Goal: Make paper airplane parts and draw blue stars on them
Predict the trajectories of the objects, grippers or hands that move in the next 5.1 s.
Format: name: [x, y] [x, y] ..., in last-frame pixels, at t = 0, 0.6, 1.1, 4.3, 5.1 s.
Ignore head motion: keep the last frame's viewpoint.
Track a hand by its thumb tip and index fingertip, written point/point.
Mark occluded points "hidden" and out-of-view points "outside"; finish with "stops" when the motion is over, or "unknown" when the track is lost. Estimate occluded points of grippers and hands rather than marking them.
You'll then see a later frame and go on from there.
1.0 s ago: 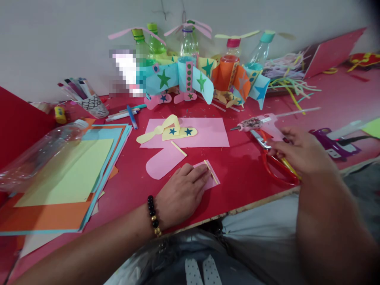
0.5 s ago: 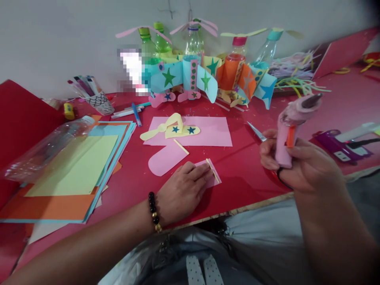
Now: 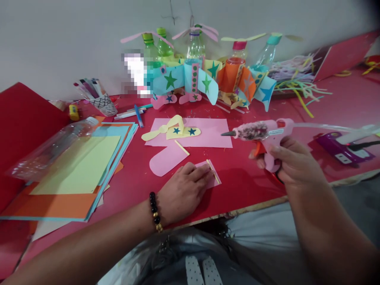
pink hot glue gun: [264, 133] [251, 149] [245, 153] [255, 173] hidden
right hand: [265, 147]/[260, 147] [249, 162]/[243, 155] [242, 167]/[237, 157] [258, 186]/[239, 177] unknown

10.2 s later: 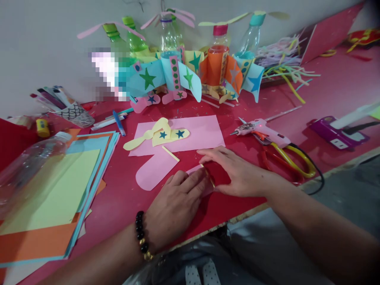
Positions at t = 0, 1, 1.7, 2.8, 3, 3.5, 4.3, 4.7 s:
right hand: [216, 184]/[198, 153] [231, 188]/[218, 192] [228, 190]/[217, 194] stops

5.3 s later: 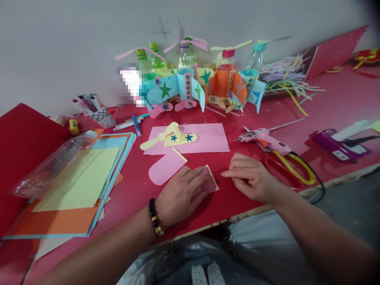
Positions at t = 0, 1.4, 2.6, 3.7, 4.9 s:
rounded pink paper wing: [205, 181] [194, 192] [167, 177] [171, 172] [172, 178]
short pale yellow stick: [213, 177] [206, 190] [170, 152] [170, 149] [170, 153]
left hand: [206, 191]/[210, 177] [197, 206]/[193, 185] [165, 149]/[167, 153] [162, 148]/[163, 151] [168, 153]/[170, 155]
right hand: [233, 178]/[222, 179] [227, 166]/[220, 165] [171, 162]/[181, 164] [177, 150]/[179, 153] [174, 154]/[170, 155]

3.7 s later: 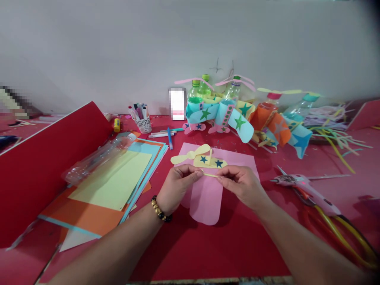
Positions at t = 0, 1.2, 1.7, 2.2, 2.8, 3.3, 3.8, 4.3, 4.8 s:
rounded pink paper wing: [206, 199] [206, 207] [210, 203] [211, 202] [223, 174] [219, 168] [219, 166] [211, 195] [215, 202]
rounded pink paper wing: [187, 196] [187, 196] [187, 196] [187, 196] [196, 190] [198, 190] [197, 191] [202, 176] [208, 186]
short pale yellow stick: [209, 175] [209, 180] [211, 178] [212, 176] [229, 153] [230, 151] [232, 151] hidden hidden
left hand: [204, 173]/[202, 175] [209, 180]/[208, 180] [209, 177]/[208, 174] [208, 176]/[206, 174] [200, 181]/[197, 170] [198, 189]/[195, 179] [194, 192]/[198, 172] [191, 173]/[202, 171] [209, 192]/[214, 186]
right hand: [217, 178]/[217, 181] [214, 182]/[209, 181] [216, 178]/[210, 179] [216, 178]/[212, 178] [237, 159]/[236, 156] [235, 159]/[233, 150] [235, 161]/[235, 154] [224, 181]/[223, 182] [219, 182]/[217, 175]

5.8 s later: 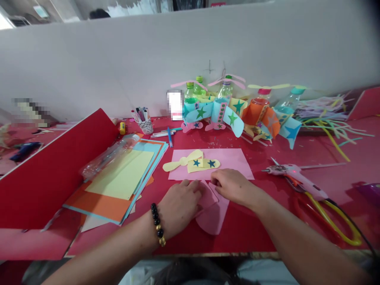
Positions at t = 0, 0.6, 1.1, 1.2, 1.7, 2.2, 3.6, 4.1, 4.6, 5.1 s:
rounded pink paper wing: [215, 213] [220, 204] [214, 202] [213, 201] [213, 204] [217, 205] stops
rounded pink paper wing: [205, 198] [197, 204] [192, 200] [190, 194] [189, 194] [191, 199] stops
left hand: [200, 207]/[202, 195] [191, 222]/[200, 200] [190, 210]/[194, 192] [189, 206]/[192, 187] [191, 233]/[199, 207] [200, 244]/[206, 214] [201, 244]/[206, 215] stops
right hand: [217, 185]/[215, 187] [217, 179]/[212, 184] [217, 176]/[209, 175] [219, 175]/[210, 173] [219, 185]/[218, 186] [217, 182]/[217, 187] [216, 182]/[214, 186] [212, 181]/[211, 188] [213, 178]/[206, 182] [220, 167]/[214, 162]

